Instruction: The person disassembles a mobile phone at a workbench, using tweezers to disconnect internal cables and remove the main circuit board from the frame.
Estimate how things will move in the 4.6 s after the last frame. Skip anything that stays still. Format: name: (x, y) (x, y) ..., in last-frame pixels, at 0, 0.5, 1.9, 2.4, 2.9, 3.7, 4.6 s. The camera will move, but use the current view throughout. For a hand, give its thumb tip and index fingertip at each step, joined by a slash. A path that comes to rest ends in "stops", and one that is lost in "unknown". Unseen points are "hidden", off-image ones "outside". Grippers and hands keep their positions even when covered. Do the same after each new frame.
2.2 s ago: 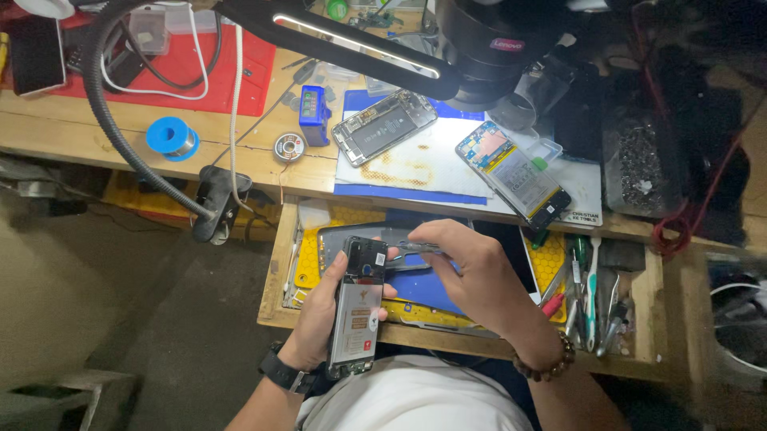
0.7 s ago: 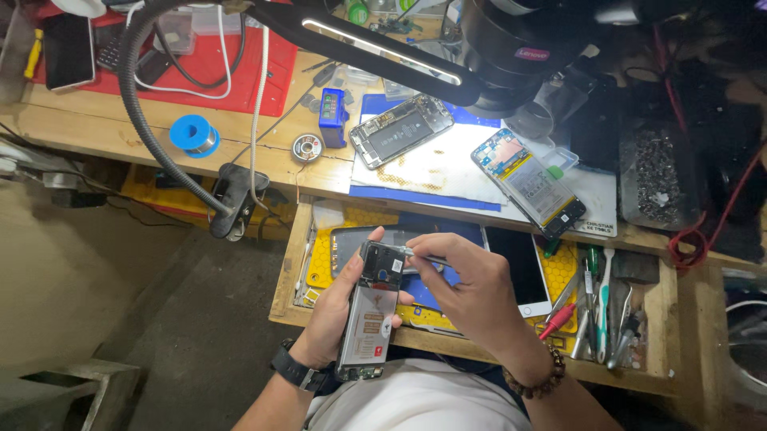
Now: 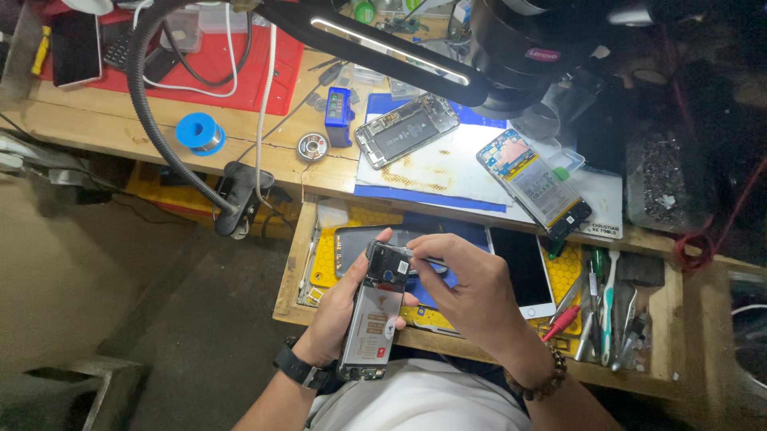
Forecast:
precision screwdriver with red cap: (430, 260) (421, 254) (426, 251) (428, 252) (452, 250) (413, 260) (423, 255)
left hand: (358, 254)/(387, 233) (360, 254)/(393, 233) (355, 253)/(393, 234) (357, 252)/(392, 233) (340, 249)/(394, 248) (351, 245)/(387, 225) (354, 248)/(390, 225)
right hand: (415, 263)/(418, 251) (421, 257)/(420, 244) (418, 265)/(417, 244) (426, 261)/(422, 240) (451, 261)/(449, 249) (415, 271)/(417, 257) (423, 264)/(422, 242)

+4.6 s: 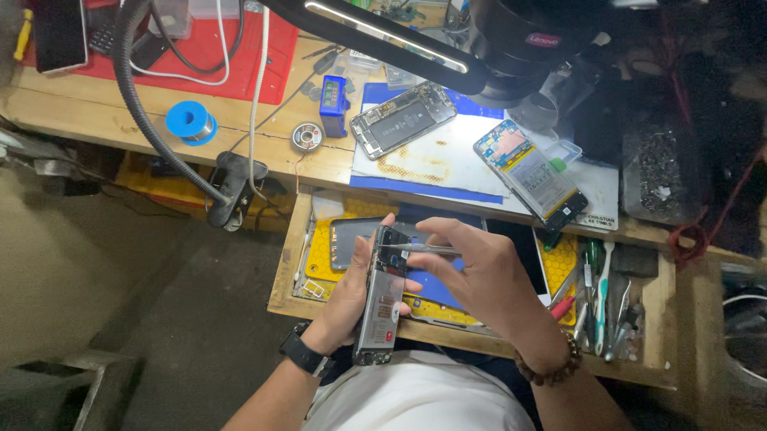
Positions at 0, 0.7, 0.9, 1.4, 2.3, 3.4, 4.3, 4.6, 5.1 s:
precision screwdriver with red cap: (424, 248) (418, 249) (415, 250) (412, 249) (417, 255) (406, 265) (404, 264) (400, 266) (409, 265)
left hand: (355, 241)/(389, 218) (364, 241)/(389, 218) (363, 240)/(390, 218) (364, 239)/(391, 218) (337, 233)/(404, 248) (343, 239)/(389, 223) (352, 241)/(393, 226) stops
right hand: (425, 257)/(423, 235) (417, 261)/(417, 240) (415, 265)/(415, 241) (419, 261)/(416, 238) (430, 270)/(430, 260) (408, 275)/(412, 261) (413, 273)/(411, 247) stops

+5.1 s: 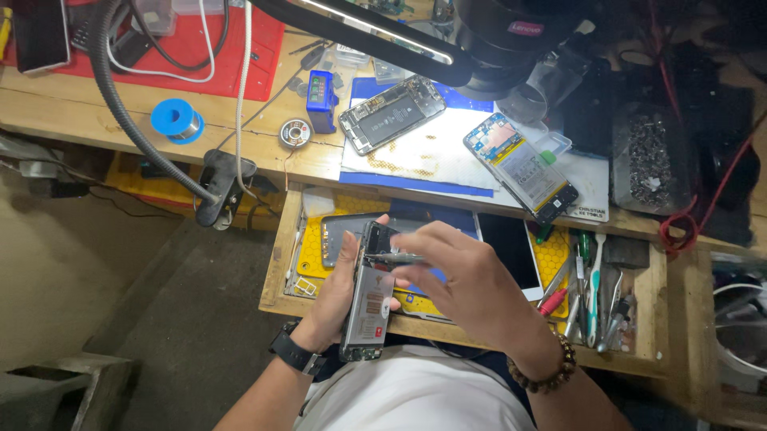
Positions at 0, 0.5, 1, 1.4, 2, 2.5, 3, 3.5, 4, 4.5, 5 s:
opened smartphone with silver battery: (369, 292) (370, 289) (371, 290) (371, 291) (365, 290) (364, 285) (370, 285) (374, 286) (372, 287) (371, 286) (340, 269)
precision screwdriver with red cap: (398, 257) (395, 255) (390, 254) (392, 257) (411, 251) (475, 243) (467, 255) hidden hidden hidden (428, 288)
black motherboard cover plate: (381, 242) (382, 239) (382, 239) (382, 241) (369, 238) (369, 234) (375, 237) (379, 236) (375, 237) (373, 234) (335, 218)
left hand: (344, 234)/(385, 218) (342, 232)/(385, 217) (343, 233)/(384, 219) (342, 233)/(384, 220) (317, 232)/(393, 240) (320, 226)/(379, 217) (335, 231)/(388, 221) (346, 231)/(394, 240) (347, 235)/(393, 241) (346, 232)/(398, 239) (299, 221)/(362, 219)
right hand: (405, 267)/(401, 245) (399, 270)/(396, 248) (399, 271)/(398, 245) (398, 274)/(399, 247) (424, 260)/(423, 252) (476, 270)/(477, 253) (455, 286)/(460, 266) (387, 263)/(393, 244) (385, 258)/(389, 245) (385, 256)/(386, 246) (413, 233)/(410, 227)

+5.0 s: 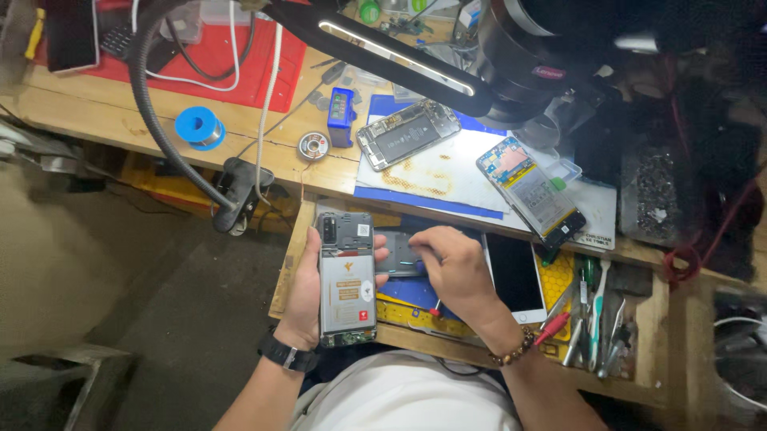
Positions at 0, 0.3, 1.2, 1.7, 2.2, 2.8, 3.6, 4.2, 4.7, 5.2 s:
opened smartphone with silver battery: (348, 279) (359, 287) (360, 280) (380, 289) (383, 292) (391, 292) (390, 292) (387, 295) stops
precision screwdriver with red cap: (437, 306) (437, 306) (449, 288) (431, 268) (419, 268) (440, 266) (430, 266) (416, 265) (400, 267) (396, 266)
black motherboard cover plate: (345, 230) (360, 238) (360, 230) (386, 240) (388, 241) (397, 241) (396, 243) (393, 244) stops
left hand: (310, 231)/(371, 231) (323, 237)/(382, 237) (323, 228)/(382, 231) (349, 234)/(407, 245) (352, 235)/(406, 251) (363, 238)/(416, 252) (363, 240)/(415, 259) (359, 241)/(409, 254) stops
right hand: (419, 248)/(417, 243) (418, 251)/(412, 242) (449, 292)/(454, 279) (426, 276)/(444, 254) (420, 280)/(424, 260) (428, 269)/(443, 260) (431, 285)/(438, 271) (424, 275)/(426, 260) (412, 281)/(411, 262) (417, 285)/(412, 263)

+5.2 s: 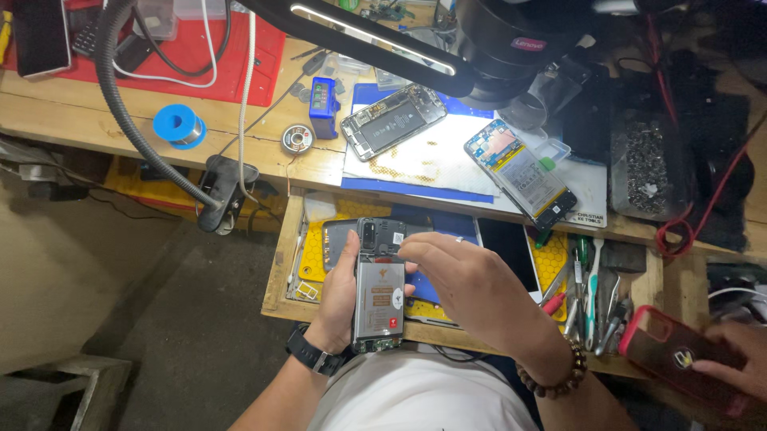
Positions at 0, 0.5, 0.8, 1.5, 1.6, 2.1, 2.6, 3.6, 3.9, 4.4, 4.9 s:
precision screwdriver with red cap: (394, 255) (434, 251) (461, 246) (461, 246) (468, 245) (449, 245) (426, 252) (481, 246) (465, 254) hidden hidden
black motherboard cover plate: (382, 236) (389, 236) (387, 232) (386, 234) (383, 234) (380, 234) (377, 237) (366, 235) (378, 237) (386, 243) (386, 246)
left hand: (348, 233)/(401, 247) (351, 232)/(403, 248) (354, 231)/(407, 247) (351, 231)/(403, 245) (350, 232)/(402, 245) (345, 234)/(399, 246) (341, 232)/(397, 239) (328, 233)/(394, 233) (338, 234)/(403, 236) (354, 238)/(406, 248) (361, 243)/(401, 255)
right hand: (415, 274)/(410, 251) (421, 277)/(419, 254) (415, 278)/(425, 259) (416, 281)/(420, 259) (421, 283)/(419, 257) (421, 279)/(417, 257) (432, 268)/(433, 256) (479, 275)/(476, 260) (451, 290)/(457, 267) (397, 265)/(399, 228) (390, 266)/(389, 224)

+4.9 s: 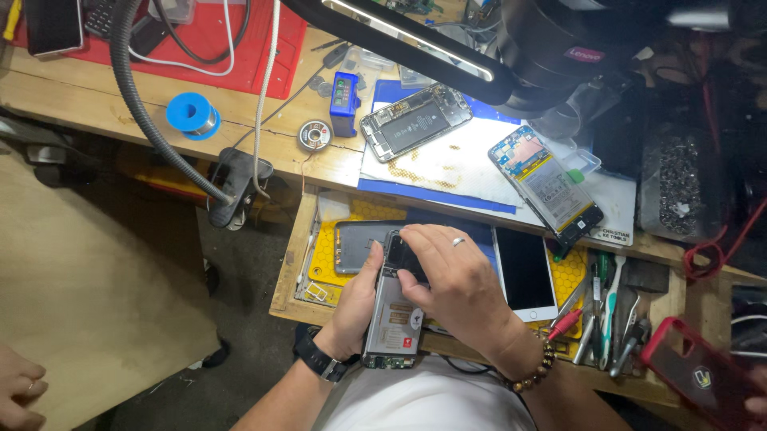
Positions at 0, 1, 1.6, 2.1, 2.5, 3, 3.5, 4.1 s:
opened smartphone with silver battery: (397, 302) (394, 300) (394, 302) (383, 295) (339, 269) (366, 282) (381, 285) (402, 293)
black motherboard cover plate: (401, 254) (411, 243) (439, 215) (448, 216) (436, 262) hidden hidden hidden
left hand: (374, 245)/(415, 260) (375, 241)/(422, 258) (370, 241)/(430, 256) (348, 235)/(408, 240) (295, 216)/(359, 213) (324, 224)/(395, 230) (345, 229)/(403, 237) (365, 238)/(411, 253)
right hand: (405, 274)/(406, 232) (413, 257)/(410, 230) (455, 206)/(436, 202) (468, 207)/(444, 201) (445, 261)/(442, 238) (415, 255)/(411, 231) (427, 258)/(425, 247) (412, 275)/(417, 250)

